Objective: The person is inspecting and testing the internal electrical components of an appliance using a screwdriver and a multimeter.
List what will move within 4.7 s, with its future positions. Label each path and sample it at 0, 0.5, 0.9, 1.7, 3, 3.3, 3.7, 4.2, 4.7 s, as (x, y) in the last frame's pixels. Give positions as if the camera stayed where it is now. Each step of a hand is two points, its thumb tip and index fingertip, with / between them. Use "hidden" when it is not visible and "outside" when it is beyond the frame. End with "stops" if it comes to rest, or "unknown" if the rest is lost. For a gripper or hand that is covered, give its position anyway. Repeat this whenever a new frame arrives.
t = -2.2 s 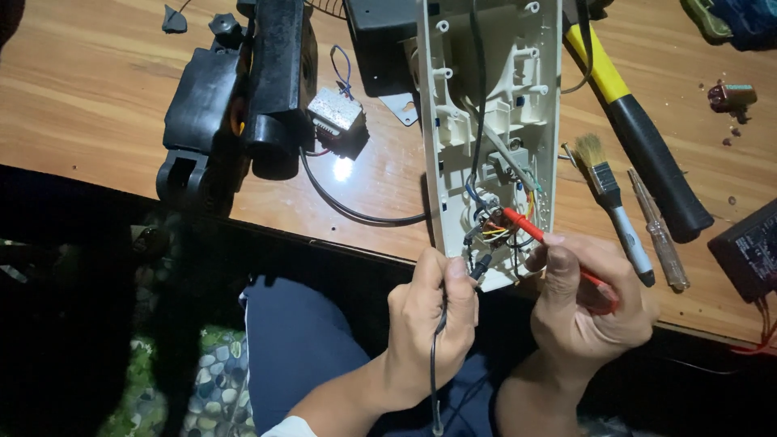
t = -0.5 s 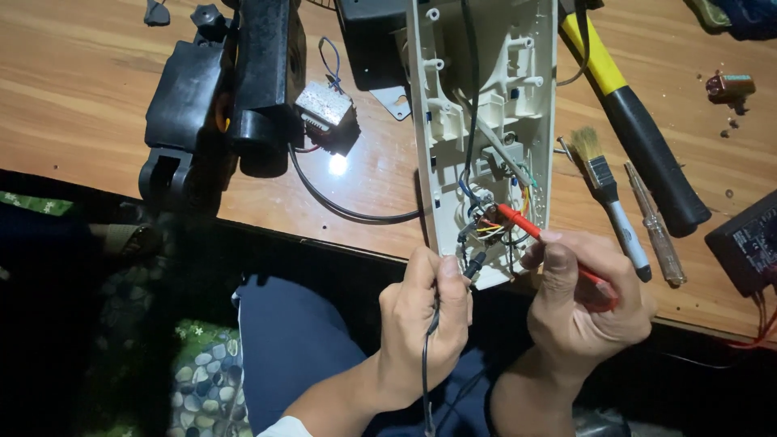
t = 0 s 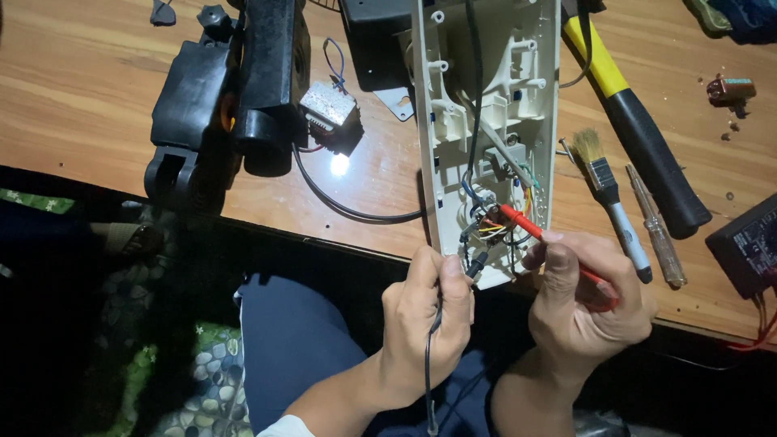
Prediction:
red multimeter probe: (535, 232) (537, 232) (587, 260) (589, 262) (578, 262) (570, 260) (561, 261) (560, 285) (546, 273)
black multimeter probe: (475, 268) (476, 268) (464, 270) (455, 260) (464, 267) (466, 263) (466, 263) (462, 273) (467, 265)
left hand: (455, 268)/(456, 289) (455, 269)/(454, 291) (441, 272)/(448, 300) (432, 266)/(438, 292) (442, 272)/(447, 297) (444, 265)/(451, 286) (442, 266)/(452, 285) (437, 277)/(448, 296) (435, 273)/(452, 290)
right hand: (559, 242)/(558, 241) (562, 246)/(558, 242) (625, 282)/(618, 272) (624, 269)/(619, 270) (609, 265)/(602, 266) (601, 270)/(596, 270) (592, 281)/(585, 270) (594, 295)/(587, 290) (567, 284)/(570, 279)

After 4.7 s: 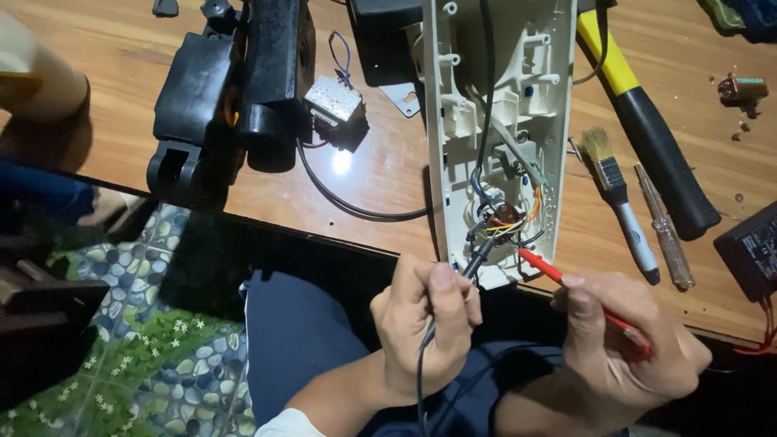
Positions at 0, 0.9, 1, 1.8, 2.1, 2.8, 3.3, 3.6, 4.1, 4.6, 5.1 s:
black multimeter probe: (475, 263) (486, 244) stops
left hand: (442, 271)/(458, 289) (465, 248)/(469, 270) (462, 249)/(464, 272) (457, 244)/(464, 269) (459, 245)/(466, 270) (460, 245)/(464, 271) (458, 244)/(461, 271) (461, 246)/(463, 273) (461, 247)/(466, 276) (461, 244)/(466, 274) (456, 239)/(468, 265)
right hand: (575, 284)/(578, 279) (573, 283)/(572, 275) (569, 283)/(572, 278) (569, 281)/(575, 277) (569, 282)/(575, 277) (564, 282)/(570, 279) (562, 282)/(570, 280) (564, 285)/(568, 280) (562, 282)/(568, 279) (560, 286)/(563, 284) (557, 290)/(557, 283)

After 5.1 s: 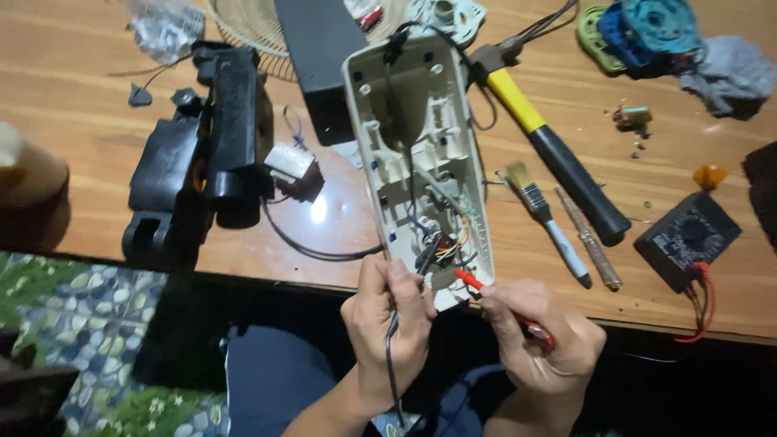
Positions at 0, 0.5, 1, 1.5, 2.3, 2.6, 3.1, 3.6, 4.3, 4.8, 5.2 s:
red multimeter probe: (477, 285) (479, 285) (484, 276) (490, 266) (482, 283) (483, 284) (504, 289) (503, 265) stops
black multimeter probe: (424, 263) (424, 264) (423, 262) (424, 266) (426, 262) (424, 265) (409, 278) (413, 271) (411, 280) stops
left hand: (397, 265)/(415, 288) (398, 266)/(418, 288) (405, 263)/(407, 284) (407, 264)/(406, 289) (403, 263)/(413, 290) (399, 267)/(416, 293) (382, 276)/(398, 302) (387, 266)/(404, 294) (382, 275)/(400, 300) (386, 276)/(401, 307) (388, 277)/(402, 306)
right hand: (489, 299)/(489, 293) (488, 300)/(493, 295) (498, 282)/(496, 281) (497, 274)/(490, 286) (495, 294)/(497, 290) (494, 292)/(496, 291) (525, 298)/(523, 294) (523, 269)/(525, 272) stops

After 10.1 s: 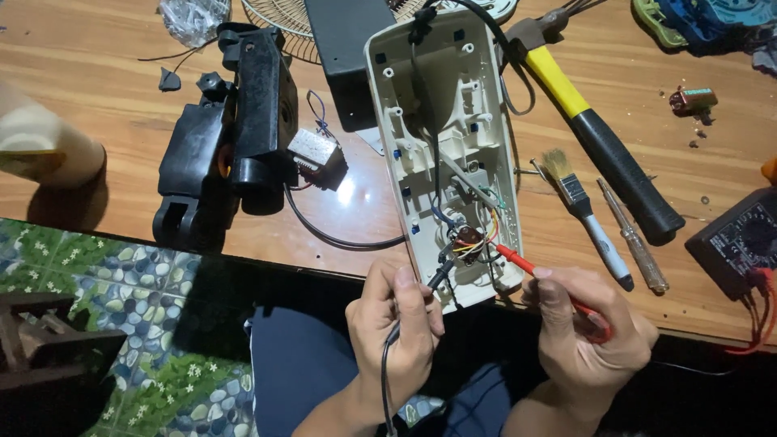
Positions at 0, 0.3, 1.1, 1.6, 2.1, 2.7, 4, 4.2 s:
red multimeter probe: (526, 266) (525, 266) (527, 266) (529, 266) (553, 288) (558, 268) (533, 189) (518, 185)
black multimeter probe: (437, 278) (436, 279) (438, 278) (437, 278) (414, 277) (414, 270) (440, 178) (458, 179)
left hand: (406, 274)/(423, 300) (405, 276)/(422, 302) (406, 273)/(425, 298) (407, 273)/(423, 300) (383, 274)/(404, 299) (379, 261)/(395, 302) (421, 182)/(445, 218) (427, 177)/(452, 217)
right hand: (546, 275)/(546, 277) (545, 277)/(545, 277) (544, 279)/(546, 277) (550, 276)/(551, 275) (584, 302)/(579, 303) (591, 280)/(580, 280) (557, 192)/(544, 187) (544, 191)/(531, 183)

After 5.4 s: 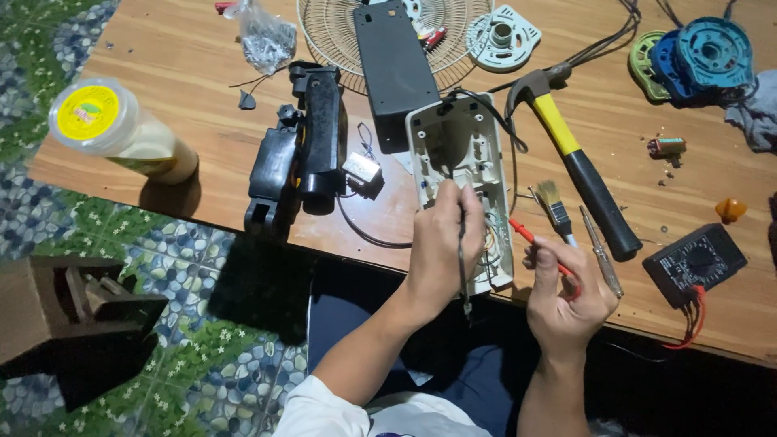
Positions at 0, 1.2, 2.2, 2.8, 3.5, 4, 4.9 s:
red multimeter probe: (529, 237) (523, 259) (495, 286) stops
left hand: (473, 189)/(476, 217) (470, 192)/(465, 216) (470, 188)/(459, 214) (467, 188)/(458, 215) (466, 187)/(454, 215) (467, 187)/(456, 215) (450, 230)/(439, 257)
right hand: (544, 245)/(537, 241) (533, 272)/(532, 266) (502, 304)/(502, 291) stops

